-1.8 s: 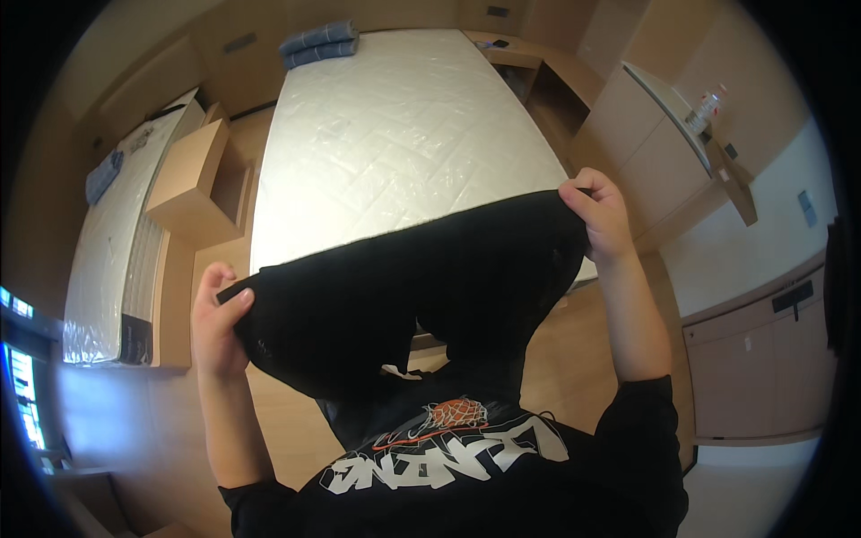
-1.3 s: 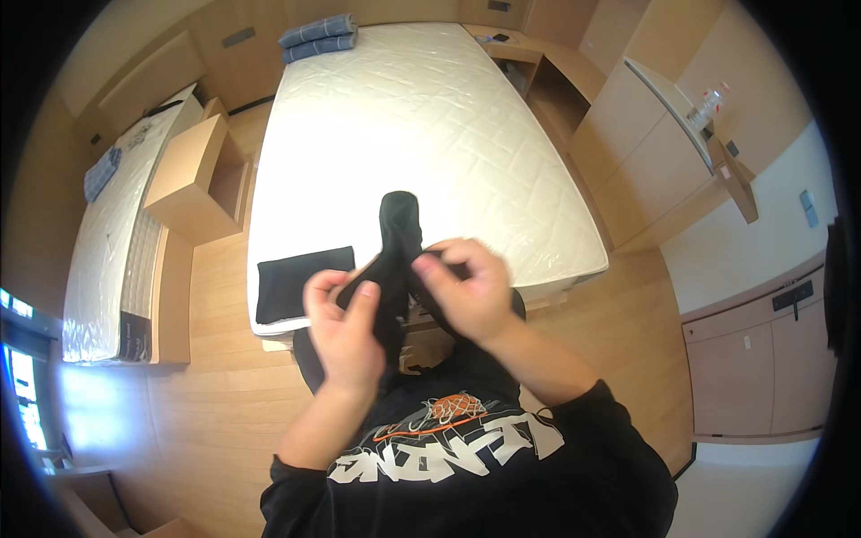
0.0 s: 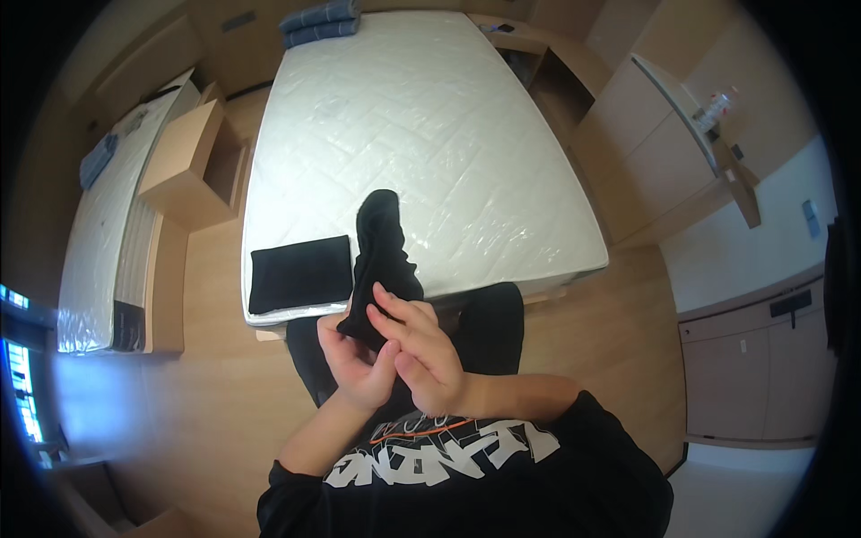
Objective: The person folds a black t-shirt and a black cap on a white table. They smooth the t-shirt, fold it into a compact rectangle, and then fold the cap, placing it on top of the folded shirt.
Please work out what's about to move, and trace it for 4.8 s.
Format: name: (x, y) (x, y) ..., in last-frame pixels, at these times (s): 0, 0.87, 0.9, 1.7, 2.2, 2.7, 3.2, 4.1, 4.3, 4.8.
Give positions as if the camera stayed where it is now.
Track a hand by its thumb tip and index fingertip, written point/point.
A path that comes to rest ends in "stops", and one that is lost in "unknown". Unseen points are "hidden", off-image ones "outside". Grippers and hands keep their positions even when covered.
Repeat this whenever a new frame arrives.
black shorts: (379, 266) (382, 307) (382, 307) (391, 313) (395, 318) (409, 305) (455, 275) (519, 234) (521, 234) (473, 277)
left hand: (393, 341)/(355, 315) (320, 320)/(293, 307) (320, 320)/(293, 307) (303, 308)/(312, 277) (349, 321)/(364, 285) (392, 330)/(403, 271) (415, 317)/(399, 296) (410, 317)/(399, 313) (398, 313)/(390, 312) (333, 287)/(325, 297)
right hand: (390, 357)/(373, 311) (452, 304)/(455, 264) (451, 307)/(454, 270) (484, 311)/(467, 292) (442, 323)/(439, 302) (400, 327)/(405, 275) (484, 254)/(519, 221) (606, 128)/(621, 127) (616, 126)/(627, 131) (593, 192)/(596, 211)

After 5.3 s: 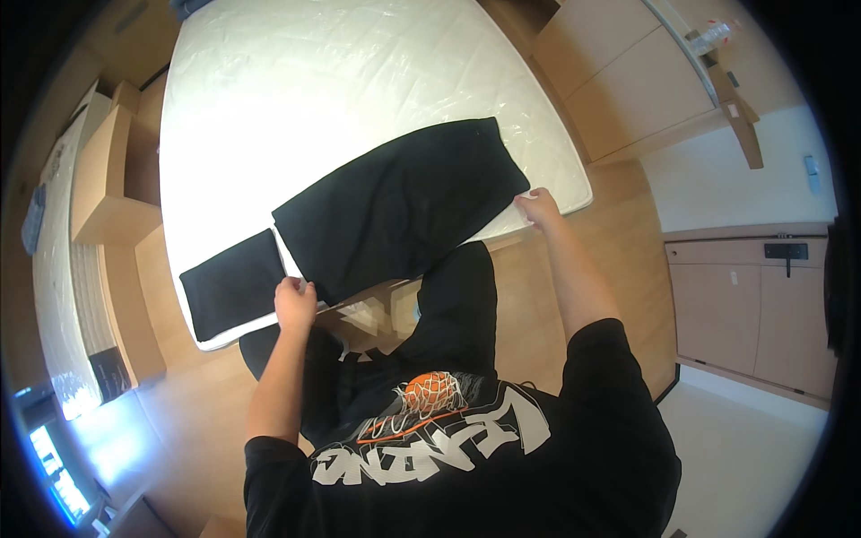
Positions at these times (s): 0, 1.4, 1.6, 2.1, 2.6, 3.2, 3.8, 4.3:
black shorts: (401, 204) (390, 220) (384, 222) (393, 215) (395, 219) (378, 244) (379, 235) (369, 231)
left hand: (309, 285)/(295, 281) (356, 288)/(353, 298) (348, 288)/(347, 292) (354, 290)/(333, 297) (364, 287)/(366, 298) (368, 303)/(353, 296) (369, 300)/(362, 294) (335, 296)/(333, 285)
right hand: (515, 197)/(532, 193) (355, 304)/(346, 284) (349, 298)/(345, 287) (365, 253)/(366, 250) (356, 280)/(354, 252) (314, 229)/(305, 235) (304, 212)/(310, 211) (306, 173)/(310, 170)

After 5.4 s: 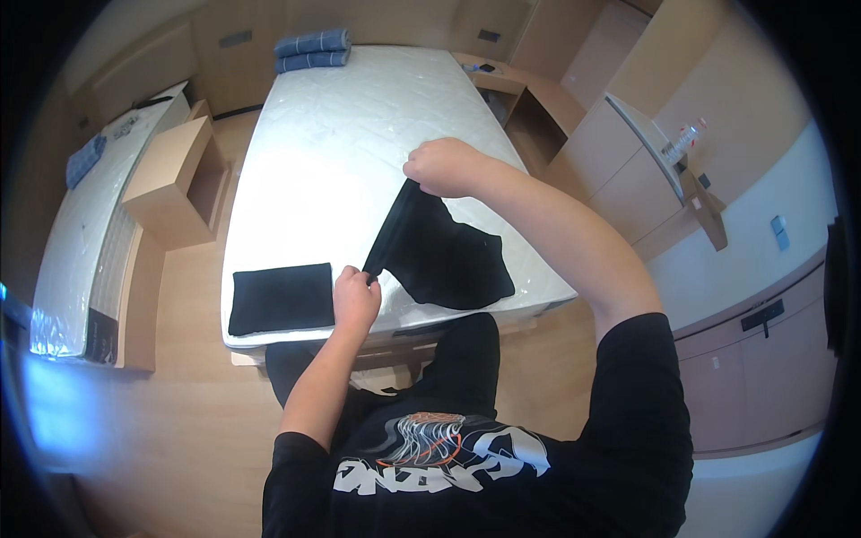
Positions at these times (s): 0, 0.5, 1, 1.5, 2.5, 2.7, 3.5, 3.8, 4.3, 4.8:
black shorts: (441, 256) (435, 252) (443, 261) (460, 268) (448, 263) (439, 259) (403, 180) (454, 165) (483, 211) (450, 307)
left hand: (376, 283)/(368, 282) (354, 284)/(354, 277) (410, 293)/(381, 272) (440, 263)/(406, 271) (390, 273)/(382, 271) (358, 267)/(351, 259) (253, 57)/(267, 39) (292, 75)/(321, 55) (331, 199)/(317, 179) (298, 327)/(252, 312)
right hand: (426, 178)/(426, 177) (439, 176)/(436, 169) (439, 193)/(437, 187) (440, 202)/(431, 201) (454, 193)/(449, 188) (464, 187)/(467, 175) (536, 71)/(540, 87) (585, 57)/(577, 64) (587, 74)/(583, 120) (549, 265)/(595, 235)

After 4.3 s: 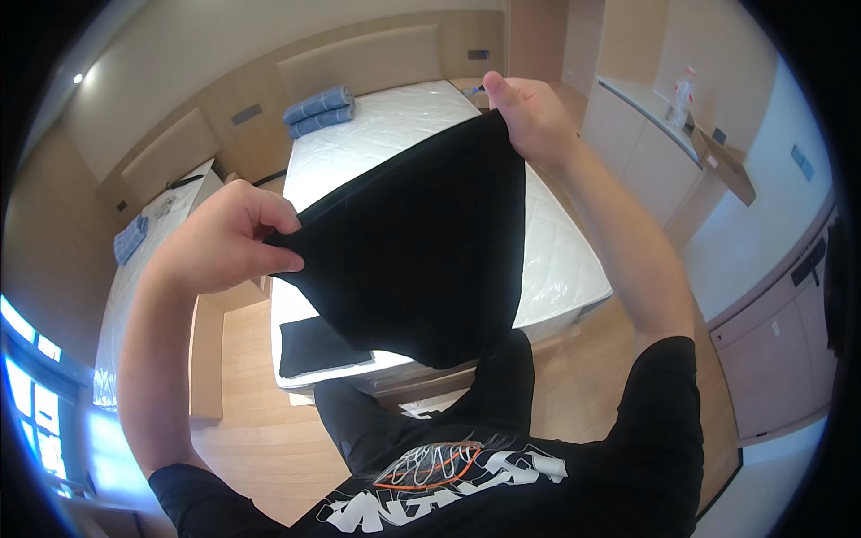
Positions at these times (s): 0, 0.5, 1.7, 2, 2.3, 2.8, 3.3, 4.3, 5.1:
black shorts: (410, 242) (384, 328) (392, 354) (391, 357) (388, 349) (393, 345) (396, 346) (397, 321) (384, 357)
left hand: (291, 261)/(278, 250) (279, 352)/(245, 343) (297, 386)/(292, 370) (302, 386)/(281, 383) (304, 379)/(280, 377) (306, 366)/(314, 355) (308, 366)/(308, 359) (298, 324)/(295, 315) (377, 321)/(372, 307)
right hand: (480, 78)/(508, 121) (493, 274)/(540, 232) (487, 320)/(486, 304) (489, 335)/(507, 315) (487, 312)/(510, 296) (490, 299)/(472, 295) (489, 309)/(492, 295) (503, 264)/(481, 262) (393, 322)/(384, 306)

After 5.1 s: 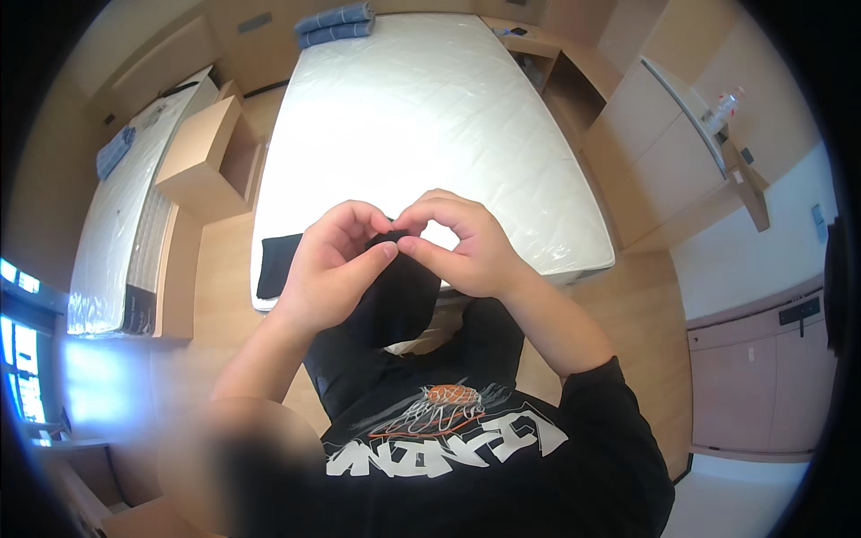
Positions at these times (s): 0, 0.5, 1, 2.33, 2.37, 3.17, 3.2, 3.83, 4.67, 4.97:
black shorts: (393, 293) (397, 307) (394, 304) (399, 318) (399, 318) (371, 332) (369, 332) (363, 336) (378, 297) (380, 294)
left hand: (391, 249)/(387, 231) (380, 272)/(380, 238) (380, 279)/(373, 249) (373, 307)/(357, 287) (372, 307)/(356, 287) (285, 299)/(265, 293) (286, 303)/(265, 297) (286, 344)/(270, 341) (299, 330)/(290, 317) (294, 314)/(284, 304)
right hand: (409, 252)/(401, 232) (400, 256)/(404, 246) (400, 279)/(401, 266) (383, 299)/(398, 281) (382, 300)/(397, 281) (426, 406)/(429, 399) (421, 393)/(426, 389) (342, 312)/(311, 285) (464, 256)/(472, 248) (480, 257)/(497, 246)

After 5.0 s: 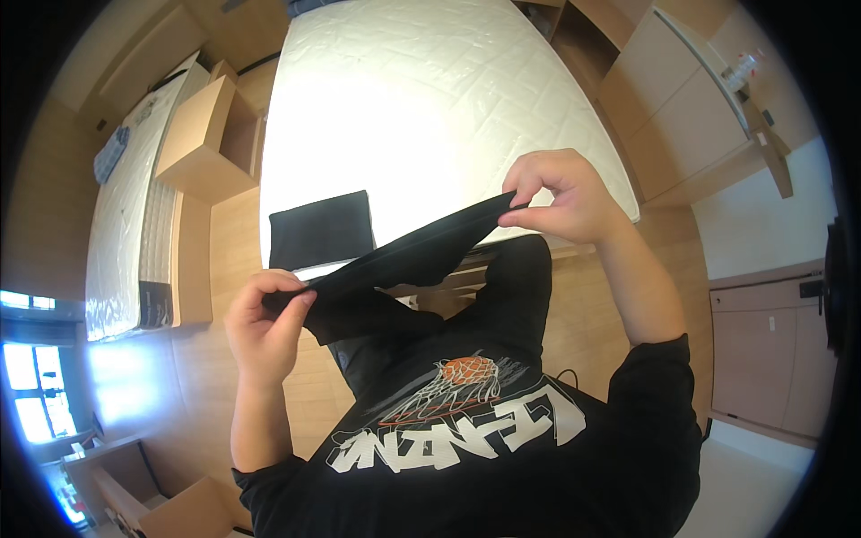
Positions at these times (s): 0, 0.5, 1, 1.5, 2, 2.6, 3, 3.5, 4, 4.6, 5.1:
black shorts: (397, 269) (410, 248) (419, 223) (426, 222) (427, 241) (389, 238) (368, 244) (414, 227) (352, 227) (346, 231) (399, 226)
left hand: (306, 297)/(294, 289) (296, 274)/(270, 274) (287, 261)/(274, 242) (284, 261)/(265, 257) (401, 206)/(385, 157) (333, 178)/(331, 165) (177, 265)/(176, 258) (394, 192)/(375, 146) (293, 207)/(282, 169) (193, 217)/(172, 204) (214, 284)/(191, 276)
right hand: (506, 221)/(524, 208) (513, 177)/(523, 169) (532, 122)/(551, 98) (527, 114)/(541, 87) (366, 145)/(357, 114) (460, 272)/(459, 246) (476, 190)/(476, 177) (391, 175)/(371, 140) (419, 230)/(417, 185) (470, 193)/(478, 183) (570, 149)/(588, 145)

